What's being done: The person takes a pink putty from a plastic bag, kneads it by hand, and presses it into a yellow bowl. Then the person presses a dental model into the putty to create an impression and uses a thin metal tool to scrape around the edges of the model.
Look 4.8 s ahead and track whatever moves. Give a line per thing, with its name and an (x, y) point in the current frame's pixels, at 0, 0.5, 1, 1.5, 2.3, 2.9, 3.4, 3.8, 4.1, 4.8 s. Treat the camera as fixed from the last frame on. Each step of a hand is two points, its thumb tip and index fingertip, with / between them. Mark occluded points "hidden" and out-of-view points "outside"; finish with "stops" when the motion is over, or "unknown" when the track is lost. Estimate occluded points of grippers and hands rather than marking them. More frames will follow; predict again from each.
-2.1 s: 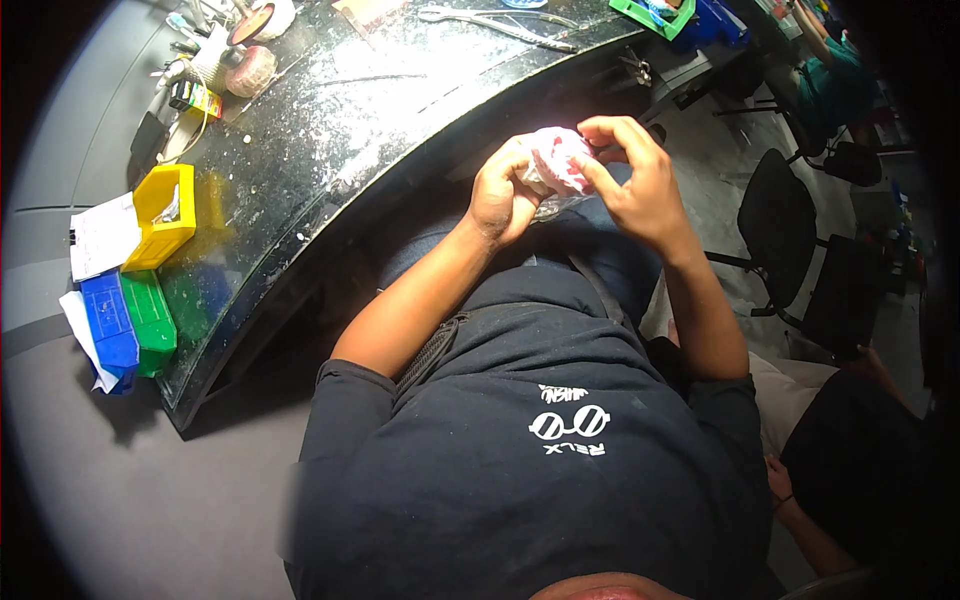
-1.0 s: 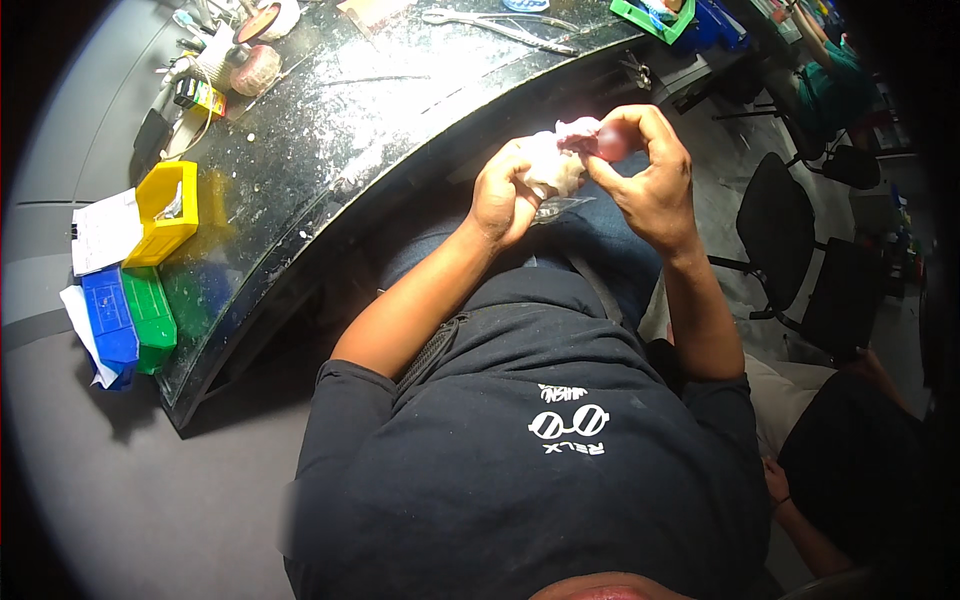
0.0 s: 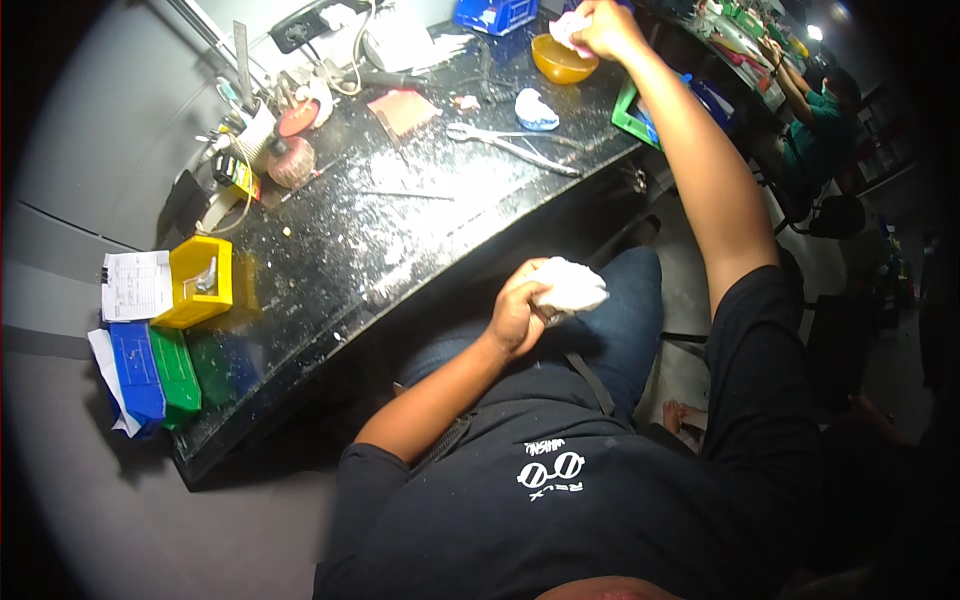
pink putty dental impression: (570, 30) (561, 60) stops
white tissue wad: (569, 286) (564, 286) (559, 270) (568, 273) (548, 280) (557, 268) (543, 291) (541, 299) (538, 302) (534, 307)
clear plastic bag: (552, 315) (554, 317) (545, 315) (548, 318) (535, 312) stops
left hand: (547, 284)/(558, 265) (543, 285)/(553, 265) (537, 266)/(550, 247) (542, 277)/(554, 257) (529, 290)/(532, 296) (532, 281)/(533, 286) (528, 276)/(531, 282) (530, 286)/(531, 292) stops
right hand: (581, 42)/(585, 38) (564, 56)/(568, 48) (570, 304)/(565, 246) (583, 287)/(580, 265) (570, 290)/(572, 278) (562, 281)/(573, 270) (565, 302)/(563, 285) (556, 320)/(561, 302) (556, 324)/(548, 297) (546, 327)/(544, 297)

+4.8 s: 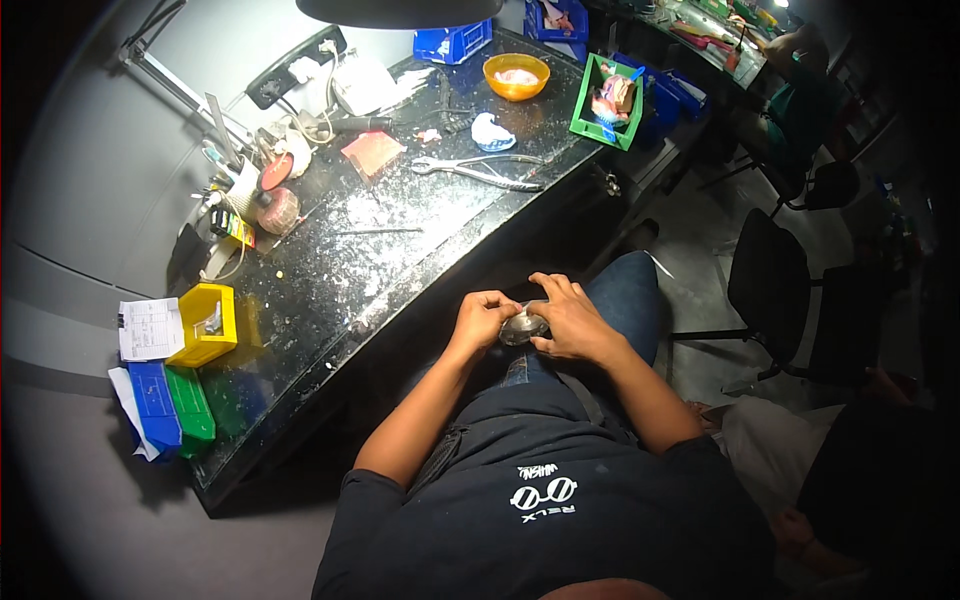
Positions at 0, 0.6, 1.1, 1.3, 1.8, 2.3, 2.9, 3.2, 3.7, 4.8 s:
pink putty dental impression: (516, 78) (516, 78) (516, 78) (516, 78) (516, 78) (516, 78) (516, 78) (519, 83) (463, 130) (439, 195)
white tissue wad: (523, 324) (555, 303) (663, 171) (657, 165) hidden hidden hidden hidden hidden hidden
clear plastic bag: (522, 328) (568, 289) (685, 148) (674, 142) (659, 123) (654, 132) stops
yellow bowl: (516, 76) (516, 76) (516, 76) (516, 76) (516, 76) (516, 76) (524, 85) (526, 84) (480, 125) (447, 195)
left hand: (516, 309)/(519, 310) (500, 271)/(527, 266) (494, 284)/(512, 297) (507, 296)/(519, 312) (497, 293)/(513, 307) (499, 292)/(517, 305) (509, 297)/(522, 306) stops
right hand: (536, 343)/(532, 314) (590, 281)/(586, 279) (679, 143)/(687, 147) (675, 135)/(682, 138) (667, 114)/(671, 118) (674, 93)/(680, 81) (550, 66)/(554, 66) (548, 77)/(547, 80) (512, 113)/(499, 112) (469, 204)/(469, 171)

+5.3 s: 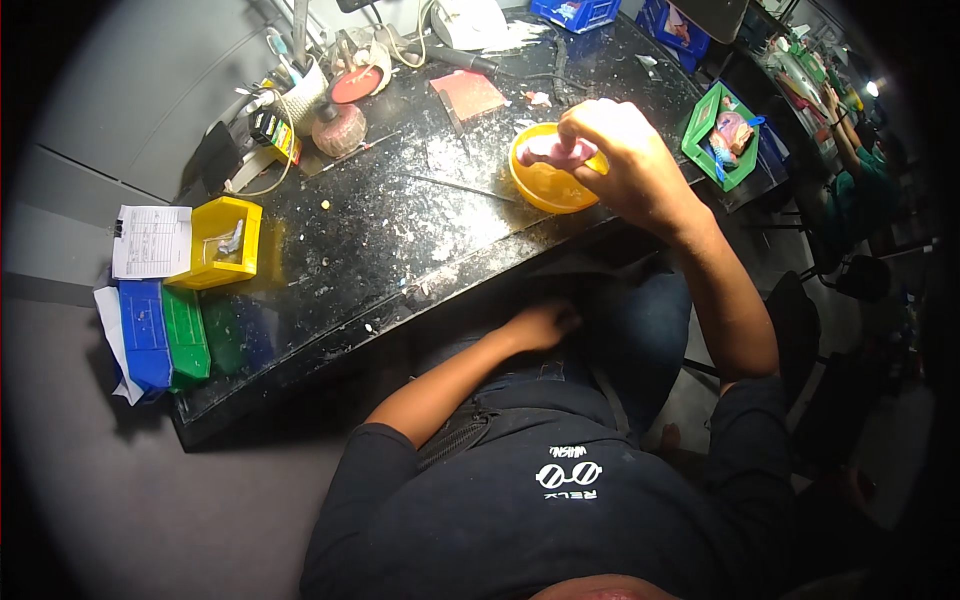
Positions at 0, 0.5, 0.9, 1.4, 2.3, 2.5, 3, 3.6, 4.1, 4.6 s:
pink putty dental impression: (552, 151) (555, 139) (563, 148) (587, 139) (584, 157) (569, 141) (562, 128) (630, 176) (661, 253) (611, 281)
peach plaster dental model: (734, 132) (734, 132) (734, 132) (734, 132) (734, 132) (734, 132) (729, 128) (759, 227) (729, 284) (764, 177)
left hand: (578, 317)/(573, 312) (505, 157)/(506, 158) (541, 150)/(545, 137) (555, 166)/(554, 111) (555, 182)/(563, 139) (558, 172)/(553, 134) (540, 142)/(539, 131) (592, 170)/(605, 162) (654, 262)/(649, 245) (598, 283)/(599, 275)
right hand: (567, 165)/(576, 148) (587, 167)/(590, 155) (595, 174)/(589, 155) (599, 159)/(603, 116) (595, 179)/(593, 132) (643, 153)/(664, 92) (722, 143)/(735, 118) (782, 244)/(758, 199) (755, 287)/(721, 250) (741, 184)/(761, 158)

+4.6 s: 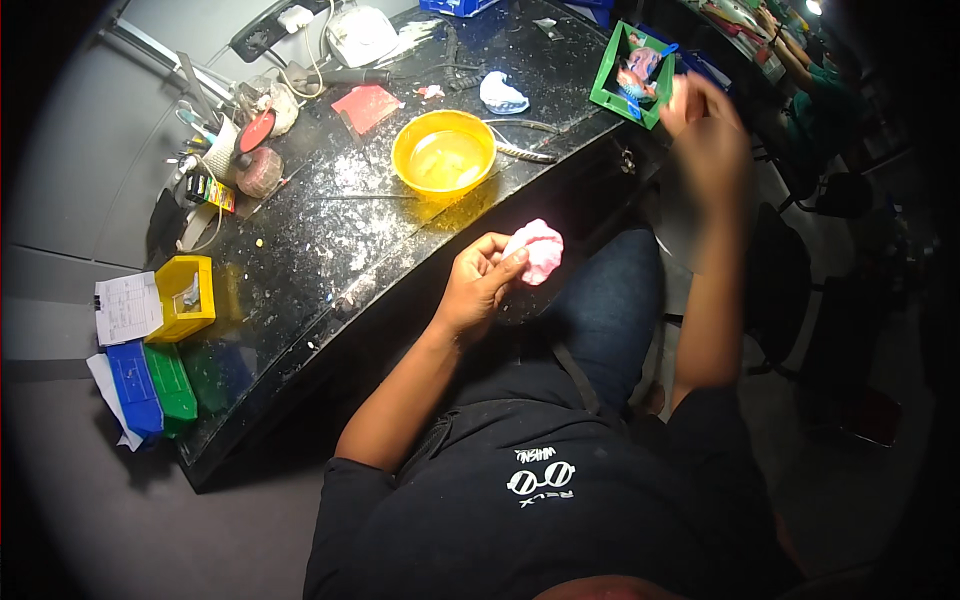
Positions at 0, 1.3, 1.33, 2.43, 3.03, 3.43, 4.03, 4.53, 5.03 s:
pink putty dental impression: (535, 250) (551, 244) (551, 244) (460, 183) (440, 161) (510, 235) (405, 174) (429, 128) (444, 145)
peach plaster dental model: (686, 102) (582, 256) (582, 256) (646, 251) (628, 268) (633, 280) (626, 279) (621, 272) (628, 266)
left hand: (525, 255)/(529, 247) (545, 264)/(549, 237) (546, 266)/(549, 237) (395, 190)/(427, 165) (379, 159)/(406, 143) (452, 215)/(492, 211) (320, 180)/(365, 148) (409, 112)/(417, 109) (429, 134)/(438, 131)
right hand: (662, 116)/(679, 84) (575, 299)/(594, 228) (573, 300)/(591, 230) (716, 236)/(627, 213) (707, 264)/(593, 231) (718, 283)/(598, 235) (719, 271)/(591, 234) (703, 262)/(582, 231) (710, 259)/(599, 222)

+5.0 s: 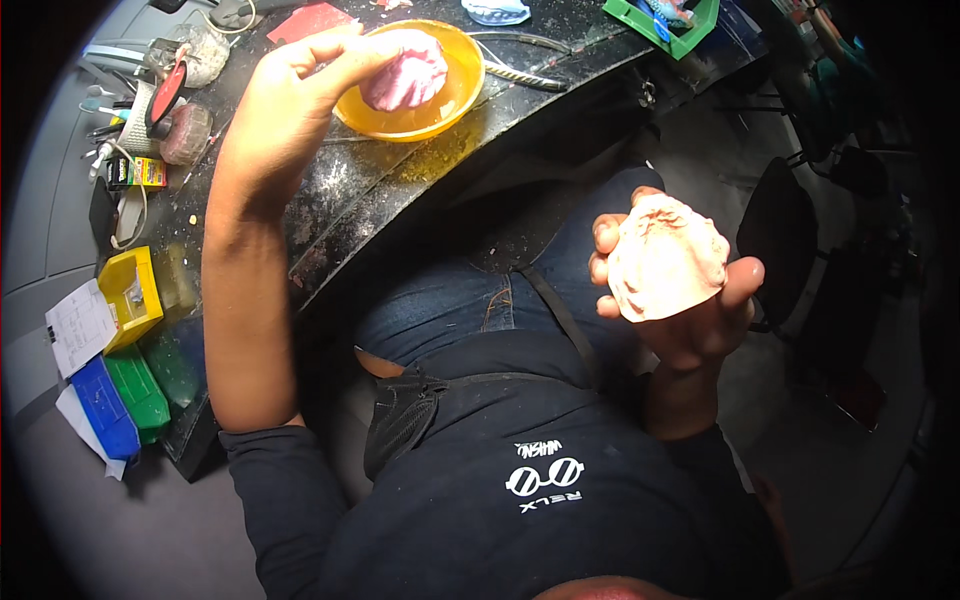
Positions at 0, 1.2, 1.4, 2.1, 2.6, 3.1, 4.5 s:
pink putty dental impression: (403, 69) (388, 87) stops
peach plaster dental model: (667, 258) (323, 299) (288, 317) (294, 328) (414, 308) (455, 290) (459, 286)
thin metal carving tool: (309, 142) (309, 142) (295, 141) (359, 180) (566, 381) (589, 374) (581, 365)
left hand: (381, 55)/(397, 49) (281, 306)/(317, 247) (245, 336)/(270, 261) (322, 368)/(261, 267) (450, 345)/(401, 223) (501, 321)/(451, 214) (499, 318)/(453, 212)
right hand: (772, 269)/(632, 188) (331, 210)/(318, 188) (327, 160)/(325, 148) (398, 224)/(395, 218) (515, 374)/(517, 343) (529, 357)/(547, 320) (533, 337)/(532, 313)

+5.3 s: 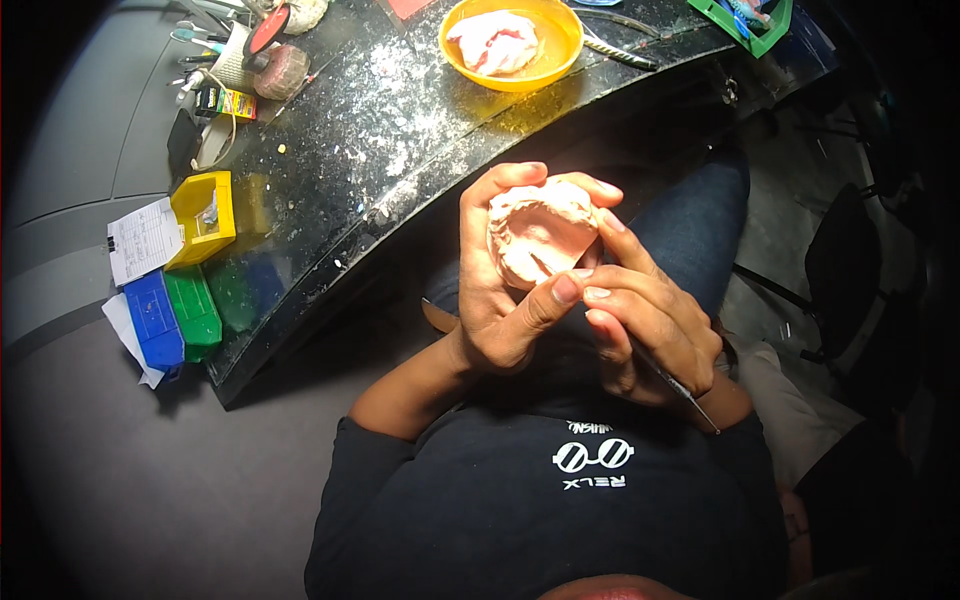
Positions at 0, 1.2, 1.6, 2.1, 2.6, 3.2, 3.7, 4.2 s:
thin metal carving tool: (638, 349) (646, 345) (650, 348) (654, 342) (665, 325) (729, 307) (689, 333) (665, 340)
left hand: (583, 284)/(533, 158) (582, 290)/(527, 159) (579, 282)/(520, 156) (589, 270)/(525, 156) (589, 259)/(535, 160) (576, 274)/(578, 181) (578, 292)/(573, 198) (579, 262)/(579, 207)
right hand: (589, 307)/(597, 284) (589, 311)/(592, 286) (600, 313)/(598, 283) (597, 289)/(602, 267) (614, 275)/(616, 253) (690, 299)/(699, 260) (626, 305)/(635, 268) (610, 295)/(617, 266)

